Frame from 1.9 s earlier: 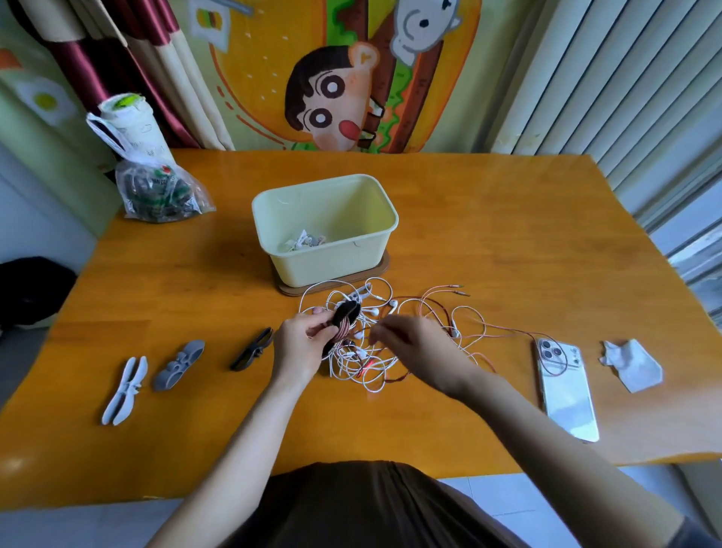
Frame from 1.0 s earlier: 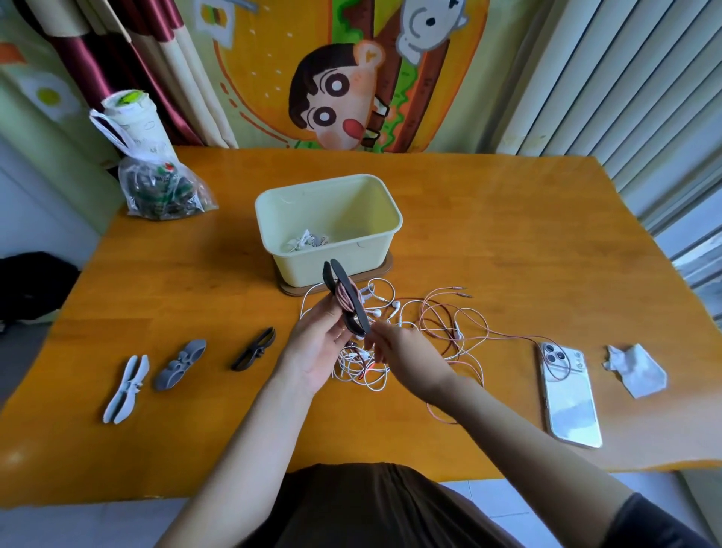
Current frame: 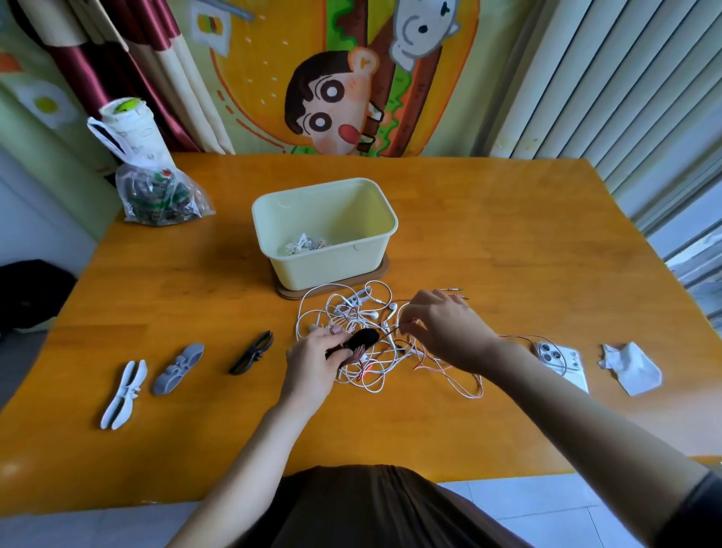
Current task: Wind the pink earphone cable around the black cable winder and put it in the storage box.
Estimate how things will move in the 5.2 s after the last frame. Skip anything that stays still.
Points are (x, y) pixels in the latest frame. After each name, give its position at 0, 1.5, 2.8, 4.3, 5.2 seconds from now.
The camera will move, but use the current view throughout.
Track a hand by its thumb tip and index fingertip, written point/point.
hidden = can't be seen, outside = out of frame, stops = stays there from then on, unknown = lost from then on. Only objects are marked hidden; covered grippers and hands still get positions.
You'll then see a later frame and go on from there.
black cable winder: (354, 343) (341, 324) (339, 290) (358, 303) (353, 324)
pink earphone cable: (397, 333) (383, 329) (362, 317) (379, 315) (380, 325)
left hand: (347, 349)/(350, 330) (328, 329)/(329, 311) (335, 290)/(346, 277) (359, 308)/(371, 290) (342, 329)/(343, 307)
right hand: (398, 320)/(394, 318) (381, 337)/(379, 333) (358, 341)/(357, 358) (380, 315)/(375, 336) (374, 318)/(373, 318)

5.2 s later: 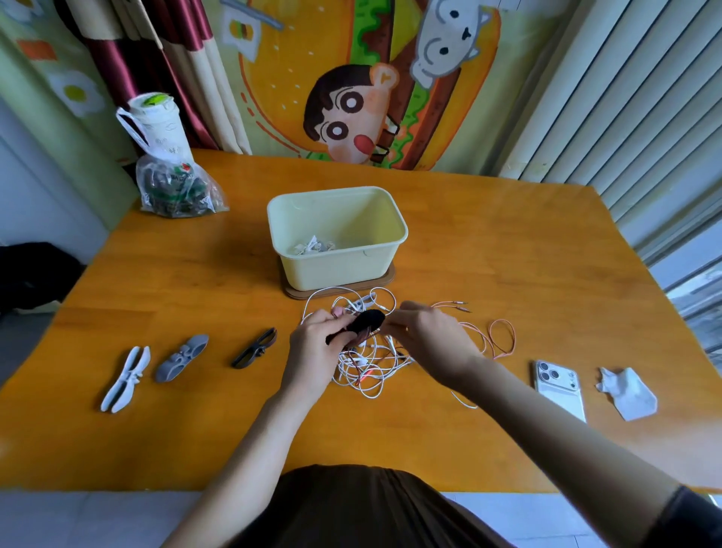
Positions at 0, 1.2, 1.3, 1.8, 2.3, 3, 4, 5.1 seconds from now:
black cable winder: (359, 327) (342, 293) (330, 293) (337, 292) (324, 292) (361, 322) (328, 287) (374, 350)
pink earphone cable: (386, 329) (356, 313) (345, 314) (350, 310) (338, 310) (374, 333) (342, 304) (382, 346)
left hand: (348, 331)/(351, 308) (339, 294)/(345, 280) (326, 293)/(328, 283) (330, 292)/(329, 281) (321, 294)/(320, 287) (347, 326)/(352, 306) (327, 295)/(334, 280) (364, 351)/(377, 328)
right hand: (381, 321)/(380, 321) (361, 334)/(358, 351) (356, 342)/(352, 360) (373, 342)/(369, 356) (362, 349)/(358, 362) (387, 319)/(388, 325) (366, 350)/(367, 370) (413, 307)/(406, 321)

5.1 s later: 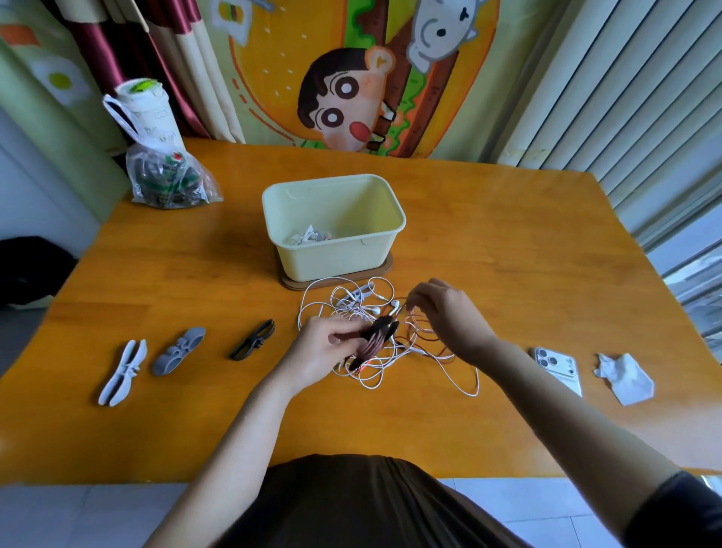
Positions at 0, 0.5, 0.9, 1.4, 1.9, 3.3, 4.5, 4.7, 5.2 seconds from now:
black cable winder: (373, 340) (340, 290) (331, 304) (365, 326) (386, 325) (349, 285) (390, 326) (375, 296) (348, 287)
pink earphone cable: (381, 336) (348, 302) (335, 308) (373, 327) (388, 328) (350, 288) (390, 327) (375, 298) (349, 290)
left hand: (363, 341)/(376, 317) (338, 293)/(344, 276) (326, 303)/(330, 288) (355, 327)/(367, 310) (380, 330)/(390, 309) (346, 287)/(351, 272) (388, 330)/(405, 310) (375, 308)/(390, 283) (346, 291)/(350, 274)
right hand: (412, 296)/(405, 310) (369, 334)/(368, 352) (347, 350)/(345, 362) (397, 290)/(395, 304) (404, 279)/(403, 295) (369, 313)/(367, 338) (395, 287)/(395, 296) (390, 289)/(388, 305) (373, 309)/(370, 331)

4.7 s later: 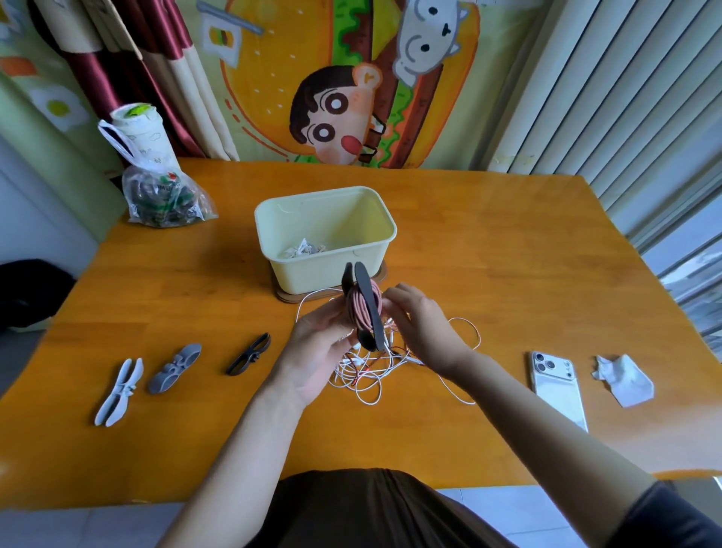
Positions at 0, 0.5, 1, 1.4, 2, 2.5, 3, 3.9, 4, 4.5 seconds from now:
black cable winder: (363, 306) (338, 298) (320, 302) (301, 301) (351, 326) (359, 344) (345, 316) (304, 296) (302, 291) (311, 280)
pink earphone cable: (364, 307) (339, 301) (324, 307) (303, 303) (355, 335) (361, 344) (347, 316) (308, 300) (305, 294) (313, 283)
left hand: (364, 318)/(377, 293) (337, 301)/(340, 285) (315, 302)/(309, 284) (297, 298)/(292, 293) (336, 330)/(341, 310) (355, 343)/(368, 327) (346, 325)/(359, 303) (302, 298)/(296, 283) (300, 291)/(293, 275) (308, 283)/(304, 263)
right hand: (380, 299)/(379, 315) (364, 319)/(363, 341) (350, 347)/(351, 359) (353, 345)/(358, 362) (374, 327)/(377, 328) (383, 309)/(383, 309) (369, 329)/(372, 330) (352, 349)/(347, 349) (357, 339)/(349, 343) (375, 300)/(365, 316)

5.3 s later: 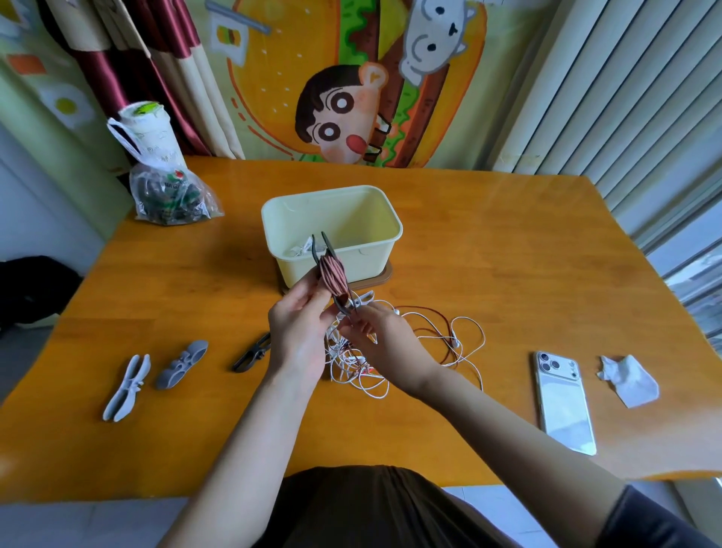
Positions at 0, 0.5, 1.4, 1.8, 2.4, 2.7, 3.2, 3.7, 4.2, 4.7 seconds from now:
black cable winder: (333, 275) (328, 262) (325, 237) (336, 244) (332, 257) (353, 282) (363, 324) (370, 315) (328, 287) (344, 298)
pink earphone cable: (334, 277) (330, 266) (327, 242) (338, 248) (336, 261) (357, 293) (369, 323) (376, 312) (335, 292) (350, 301)
left hand: (330, 279)/(329, 258) (326, 269)/(324, 248) (321, 246)/(317, 226) (332, 251)/(330, 230) (330, 260)/(329, 239) (336, 291)/(337, 269) (363, 313)/(378, 305) (377, 326)/(380, 304) (333, 299)/(330, 274) (352, 309)/(350, 285)
right hand: (340, 327)/(343, 325) (390, 327)/(365, 267) (409, 284)/(402, 290) (404, 303)/(387, 261) (350, 301)/(342, 309) (361, 300)/(356, 303) (383, 298)/(380, 297) (386, 292)/(386, 288) (417, 314)/(408, 313) (433, 343)/(418, 335)

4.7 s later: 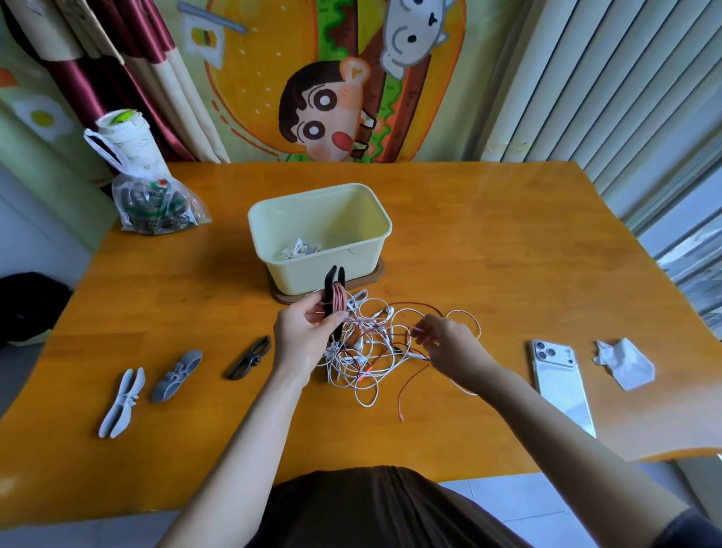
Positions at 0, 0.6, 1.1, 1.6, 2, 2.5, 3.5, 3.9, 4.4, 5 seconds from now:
black cable winder: (335, 301) (331, 302) (347, 307) (346, 311) (352, 310) (351, 315) (343, 269) (307, 262) (373, 303) (363, 257)
pink earphone cable: (342, 303) (338, 306) (354, 310) (353, 313) (359, 316) (357, 320) (349, 270) (314, 267) (376, 303) (363, 256)
left hand: (343, 310)/(340, 287) (341, 313)/(336, 287) (355, 319)/(356, 298) (353, 323)/(349, 305) (360, 327)/(356, 307) (359, 334)/(352, 312) (354, 283)/(345, 259) (315, 279)/(302, 252) (373, 322)/(382, 292) (365, 279)/(373, 249)
right hand: (427, 340)/(412, 332) (404, 318)/(392, 319) (400, 318)/(396, 325) (401, 305)/(392, 316) (384, 325)/(386, 328) (438, 293)/(436, 291) (337, 314)/(350, 292) (380, 326)/(364, 339) (396, 260)/(396, 260) (383, 272)/(384, 298)

